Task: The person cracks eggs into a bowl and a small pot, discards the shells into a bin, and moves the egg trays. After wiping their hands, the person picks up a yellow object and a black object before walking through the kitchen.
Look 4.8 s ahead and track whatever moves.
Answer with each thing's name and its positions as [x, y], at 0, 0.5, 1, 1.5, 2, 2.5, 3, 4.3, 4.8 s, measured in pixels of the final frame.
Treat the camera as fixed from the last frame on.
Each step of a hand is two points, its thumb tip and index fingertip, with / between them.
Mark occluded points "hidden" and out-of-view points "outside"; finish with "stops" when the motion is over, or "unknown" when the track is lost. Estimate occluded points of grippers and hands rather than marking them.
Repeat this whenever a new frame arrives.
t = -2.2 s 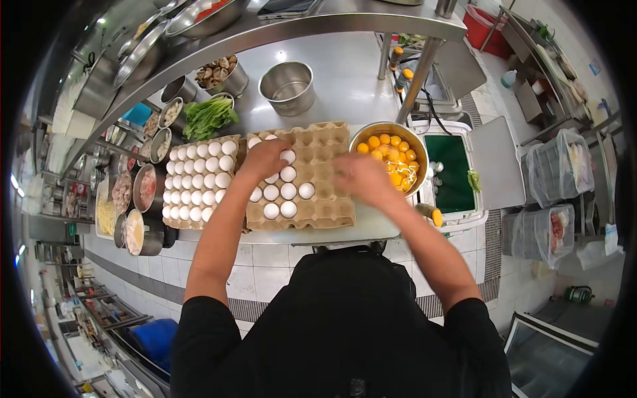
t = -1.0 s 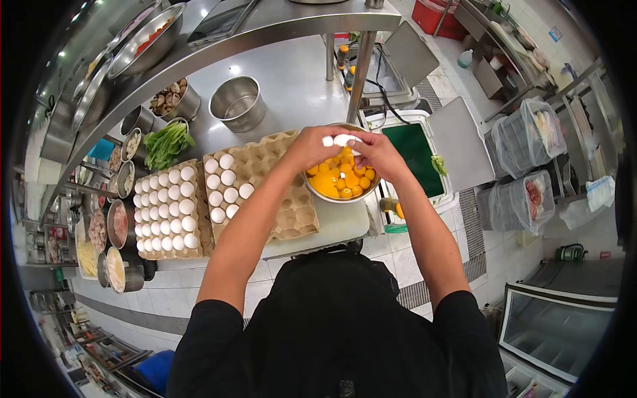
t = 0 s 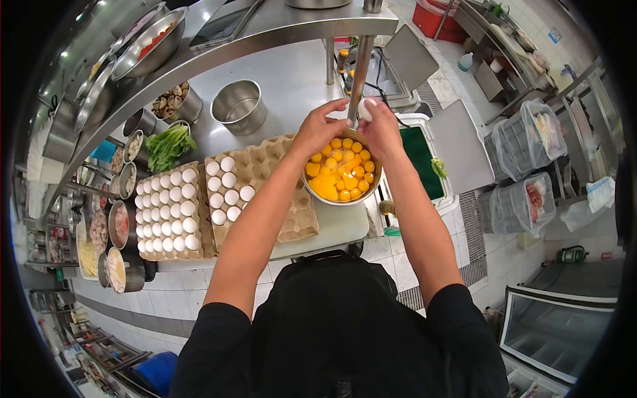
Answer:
white egg: [365, 109] [375, 134] hidden hidden hidden hidden hidden hidden hidden
white egg: [247, 193] [247, 193] [245, 193] [337, 122] [354, 123] [349, 142] hidden hidden hidden
white egg: [227, 164] [227, 164] [225, 164] [226, 150] [334, 122] [332, 144] [394, 108] [391, 161] hidden
white egg: [248, 209] [248, 209] [248, 209] [248, 209] [248, 209] [248, 209] [248, 209] [248, 209] [199, 177]
left hand: [349, 120]/[349, 104] [337, 149]/[350, 124] [224, 166]/[226, 154] [225, 133]/[230, 130] [349, 125]/[351, 104] [346, 148]/[352, 128] [354, 102]/[357, 103] [239, 193]/[241, 181] [193, 169]/[199, 160]
right hand: [372, 96]/[371, 94] [370, 128]/[368, 123] [250, 194]/[245, 181] [329, 116]/[339, 111] [362, 113]/[353, 112] [359, 141]/[361, 130] [393, 102]/[396, 94] [316, 180]/[318, 167] [254, 227]/[247, 216]

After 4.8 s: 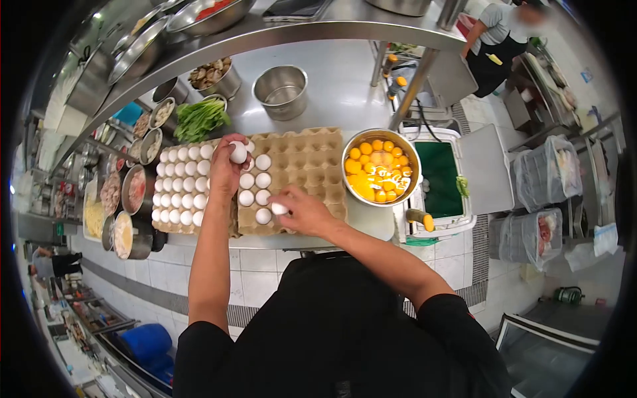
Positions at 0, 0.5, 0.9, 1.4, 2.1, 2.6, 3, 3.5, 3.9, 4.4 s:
white egg: [280, 207] [417, 109] [390, 151] hidden hidden hidden hidden hidden hidden hidden
white egg: [238, 153] [373, 120] [375, 149] [429, 140] [421, 108] [402, 146] [432, 170] hidden hidden hidden
white egg: [263, 216] [263, 216] [263, 216] [263, 216] [263, 216] [263, 216] [263, 216] [264, 211] [437, 119] [395, 144]
white egg: [249, 147] [249, 147] [249, 147] [249, 147] [249, 147] [249, 147] [245, 141] [238, 132] [320, 135] [379, 142]
left hand: [233, 144]/[240, 136] [388, 122]/[389, 109] [388, 158]/[393, 143] [421, 154]/[434, 129] [400, 115]/[397, 102] [389, 151]/[402, 132] [254, 136]/[243, 133] [230, 127]/[232, 119] [326, 115]/[328, 110] [394, 151]/[395, 135]
right hand: [286, 213]/[280, 201] [421, 101]/[417, 99] [392, 144]/[384, 142] [426, 142]/[434, 131] [422, 97]/[419, 93] [393, 145]/[393, 138] [375, 151]/[379, 139] [268, 219]/[265, 202] [431, 109]/[433, 107] [400, 139]/[390, 135]

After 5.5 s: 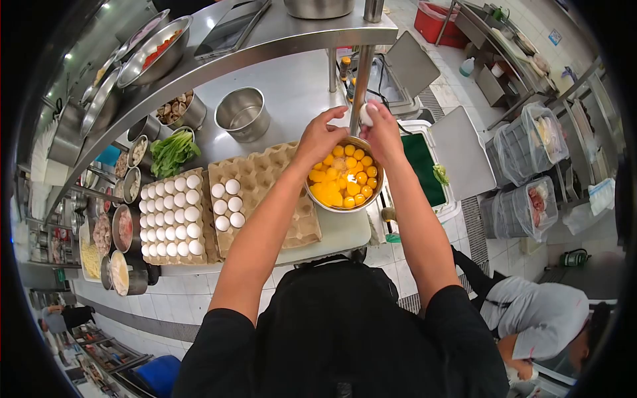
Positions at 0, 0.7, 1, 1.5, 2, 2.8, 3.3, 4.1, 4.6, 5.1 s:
white egg: [367, 113] [395, 137] hidden hidden hidden hidden hidden hidden hidden hidden
white egg: [233, 187] [233, 187] [233, 187] [275, 152] [363, 118] [430, 146] hidden hidden hidden hidden
white egg: [218, 190] [218, 190] [216, 189] [206, 186] [334, 126] [383, 124] [355, 126] hidden hidden hidden
white egg: [235, 204] [235, 204] [235, 204] [235, 204] [235, 204] [235, 204] [235, 204] [235, 204] [244, 188] [372, 105]
white egg: [220, 207] [220, 207] [220, 207] [220, 207] [220, 207] [220, 207] [220, 207] [219, 207] [198, 207] [314, 132]
left hand: [347, 126]/[346, 110] [261, 149]/[253, 138] [218, 190]/[210, 184] [199, 173]/[203, 169] [347, 129]/[343, 106] [370, 99]/[378, 101] [348, 133]/[350, 115] [219, 203]/[212, 198] [188, 192]/[195, 192] [326, 120]/[327, 114]
right hand: [370, 103]/[365, 99] [403, 123]/[412, 111] [248, 183]/[244, 168] [273, 153]/[273, 140] [371, 106]/[366, 104] [380, 124]/[388, 107] [360, 115]/[352, 113] [260, 189]/[259, 176] [250, 176]/[242, 175] [369, 98]/[371, 94]

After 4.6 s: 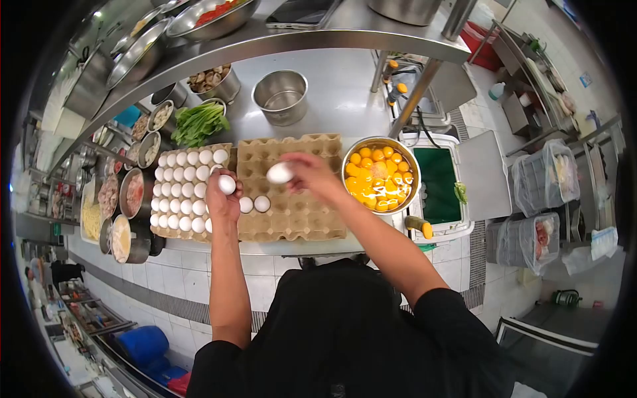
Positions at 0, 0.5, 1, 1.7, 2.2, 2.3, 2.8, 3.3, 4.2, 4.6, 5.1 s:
steel bowl full of egg yolks: [380, 175] [380, 175] [380, 175] [380, 175] [380, 175] [380, 175] [380, 175] [381, 176] [346, 89] [349, 100] [349, 99]
white egg: [280, 173] [419, 115] [391, 155] hidden hidden hidden hidden hidden hidden hidden hidden
white egg: [226, 184] [365, 130] [375, 155] [441, 130] [402, 134] [396, 146] [462, 122] hidden hidden hidden hidden
left hand: [217, 167]/[226, 168] [380, 121]/[380, 115] [382, 156]/[389, 142] [426, 103]/[422, 109] [399, 135]/[401, 116] [393, 151]/[399, 136] [360, 99]/[360, 85] [345, 173]/[349, 154] [329, 59]/[323, 56] [328, 71]/[322, 66] [271, 97]/[263, 110]
right hand: [291, 162]/[281, 159] [419, 107]/[420, 103] [391, 158]/[390, 148] [436, 127]/[441, 118] [410, 128]/[400, 127] [402, 137]/[391, 137] [459, 119]/[455, 109] [419, 167]/[417, 165] [375, 96]/[373, 90] [370, 109]/[373, 106] [423, 179]/[416, 175]

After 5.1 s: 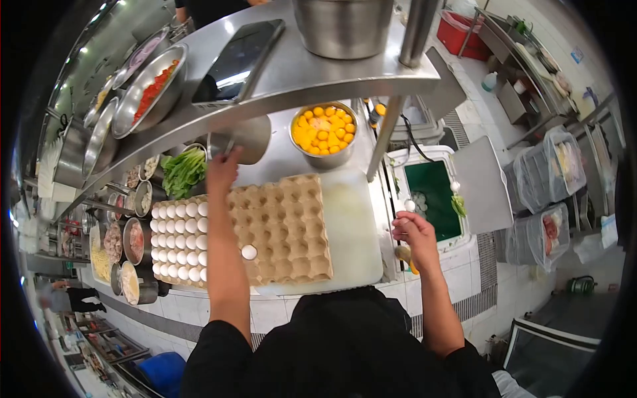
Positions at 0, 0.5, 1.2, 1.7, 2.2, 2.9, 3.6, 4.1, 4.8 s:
small steel pot: [240, 139] [362, 208] [360, 204] [360, 204] [357, 204] stops
white egg: [249, 252] [249, 252] [249, 252] [309, 220] [389, 176] [372, 181] [443, 177] hidden hidden
white egg: [234, 255] [234, 255] [224, 254] [225, 227] [272, 209] [352, 179] [399, 167] [392, 144] [356, 185]
left hand: [240, 147]/[237, 160] [352, 247]/[343, 238] [222, 254]/[217, 246] [214, 214]/[220, 212] [337, 233]/[334, 211] [369, 188]/[372, 165] [425, 176]/[410, 141] [365, 159]/[364, 148] [350, 193]/[362, 171]
right hand: [404, 217]/[397, 213] [429, 218]/[425, 209] [255, 252]/[249, 238] [253, 261]/[253, 246] [399, 169]/[390, 165] [380, 172]/[372, 166] [435, 167]/[457, 148] [397, 136]/[393, 132] [360, 183]/[358, 173]

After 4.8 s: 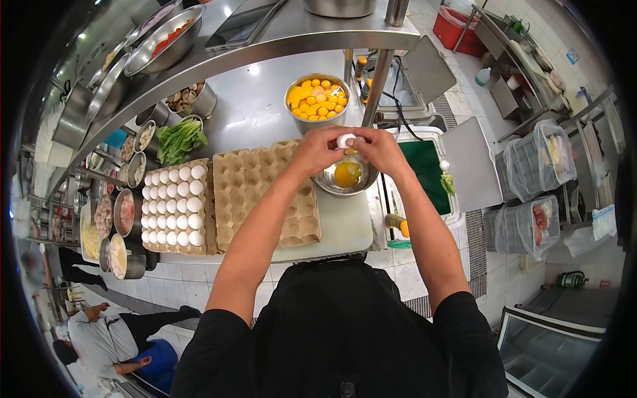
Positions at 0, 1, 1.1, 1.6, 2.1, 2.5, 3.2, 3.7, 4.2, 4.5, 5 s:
full cardboard egg tray: [177, 207] [179, 209] [175, 211] [160, 205] [257, 197] [256, 196] [259, 196] [263, 198] stops
white egg: hidden [206, 235] [207, 235] [183, 254] [296, 238] [296, 229] [301, 223] [305, 224] [309, 216] [390, 124] [370, 138]
white egg: hidden [204, 169] [200, 171] [197, 178] [279, 140] [270, 138] [287, 153] [291, 153] [301, 153] [271, 134] [345, 138]
left hand: [341, 148]/[352, 127] [155, 213]/[152, 209] [151, 210]/[151, 212] [134, 195]/[131, 189] [246, 154]/[248, 137] [239, 150]/[237, 138] [212, 200]/[211, 194] [222, 208]/[210, 195] [300, 153]/[304, 141] [273, 125]/[278, 118] [363, 144]/[363, 124]
right hand: [351, 139]/[349, 131] [197, 203]/[207, 192] [190, 202]/[201, 191] [182, 222]/[192, 210] [263, 255]/[268, 250] [255, 258]/[263, 246] [295, 201]/[317, 184] [311, 213]/[324, 199] [316, 220]/[309, 205] [397, 116]/[397, 114] [380, 128]/[372, 123]

